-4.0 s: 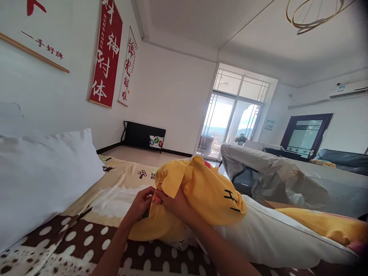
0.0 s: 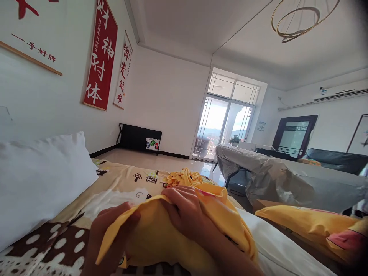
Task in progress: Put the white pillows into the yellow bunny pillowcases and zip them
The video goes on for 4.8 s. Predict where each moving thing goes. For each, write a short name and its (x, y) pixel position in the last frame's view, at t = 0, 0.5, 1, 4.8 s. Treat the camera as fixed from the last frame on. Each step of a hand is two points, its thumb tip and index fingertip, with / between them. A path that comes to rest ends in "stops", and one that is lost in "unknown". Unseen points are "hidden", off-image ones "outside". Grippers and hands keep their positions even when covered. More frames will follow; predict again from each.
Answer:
yellow bunny pillowcase: (181, 228) (191, 228) (185, 237) (131, 217)
white pillow: (270, 249) (270, 249) (270, 249) (262, 240)
right hand: (163, 195)/(163, 204) (152, 210)/(147, 209) (147, 214)/(141, 218) (255, 170)/(254, 170)

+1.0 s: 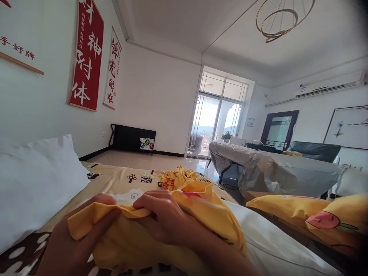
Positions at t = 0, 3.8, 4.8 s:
yellow bunny pillowcase: (175, 234) (122, 219) (120, 249)
white pillow: (267, 244) (249, 229) (204, 225)
right hand: (137, 215)/(132, 219) (242, 164)/(242, 165) (207, 241)/(185, 217)

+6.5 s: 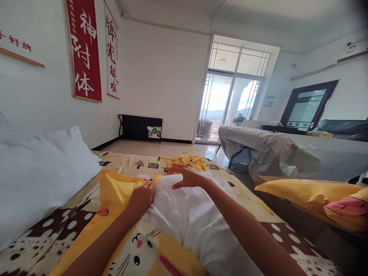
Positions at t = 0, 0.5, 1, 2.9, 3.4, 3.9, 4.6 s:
yellow bunny pillowcase: (124, 242) (112, 203) (127, 217) (142, 204) (148, 175) (169, 168) (173, 171)
white pillow: (193, 222) (206, 208) (217, 226) (216, 269) (199, 247) (165, 216) (167, 217)
left hand: (150, 190)/(152, 190) (165, 174)/(168, 175) (169, 195)/(172, 194) outside/(166, 253) (154, 214)/(152, 209) (141, 184)/(142, 185) (149, 189)/(157, 176)
right hand: (171, 190)/(167, 173) (156, 212)/(158, 202) (168, 198)/(168, 198) (208, 210)/(207, 183) (203, 181)/(201, 181) (184, 186)/(181, 185) (176, 193)/(171, 196)

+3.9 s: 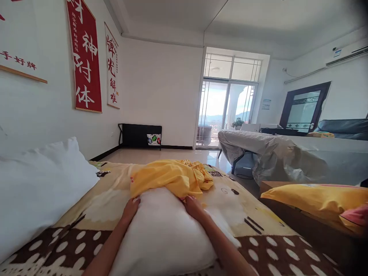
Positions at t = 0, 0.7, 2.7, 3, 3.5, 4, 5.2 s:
yellow bunny pillowcase: (168, 178) (171, 181) (170, 215) (171, 218) (171, 217) (168, 222) (170, 226)
white pillow: (164, 234) (165, 236) hidden hidden hidden hidden (202, 273)
left hand: (138, 197)/(139, 198) (146, 203)/(154, 188) unknown
right hand: (183, 198)/(180, 197) (174, 206)/(169, 211) (240, 235)/(224, 237) (196, 195)/(198, 202) (208, 198)/(212, 205) (213, 216)/(218, 218) (198, 197)/(197, 197)

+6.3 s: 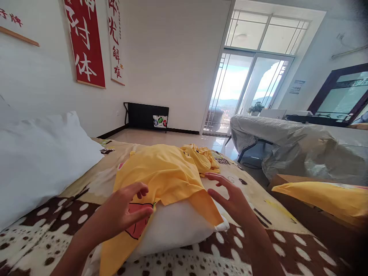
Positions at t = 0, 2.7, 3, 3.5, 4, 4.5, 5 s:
yellow bunny pillowcase: (161, 180) (163, 170) (163, 185) (157, 186) (158, 187) (153, 248) (161, 251)
white pillow: (170, 226) (170, 226) (170, 226) (173, 252) (169, 265) outside outside
right hand: (208, 188)/(204, 175) (242, 181)/(238, 178) (217, 178)/(215, 181) (196, 250)/(180, 214) (201, 228)/(191, 212) outside outside

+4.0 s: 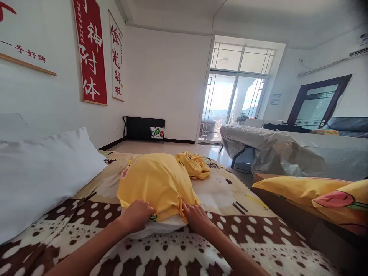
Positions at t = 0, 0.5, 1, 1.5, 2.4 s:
yellow bunny pillowcase: (156, 184) (153, 220) (159, 226) (155, 181) (154, 181)
white pillow: (164, 226) outside (172, 257) (166, 239) (166, 239)
left hand: (143, 218)/(147, 220) outside unknown
right hand: (189, 213)/(182, 203) (209, 256)/(200, 254) outside/(199, 272) (214, 175)/(212, 175) (188, 163)/(189, 165)

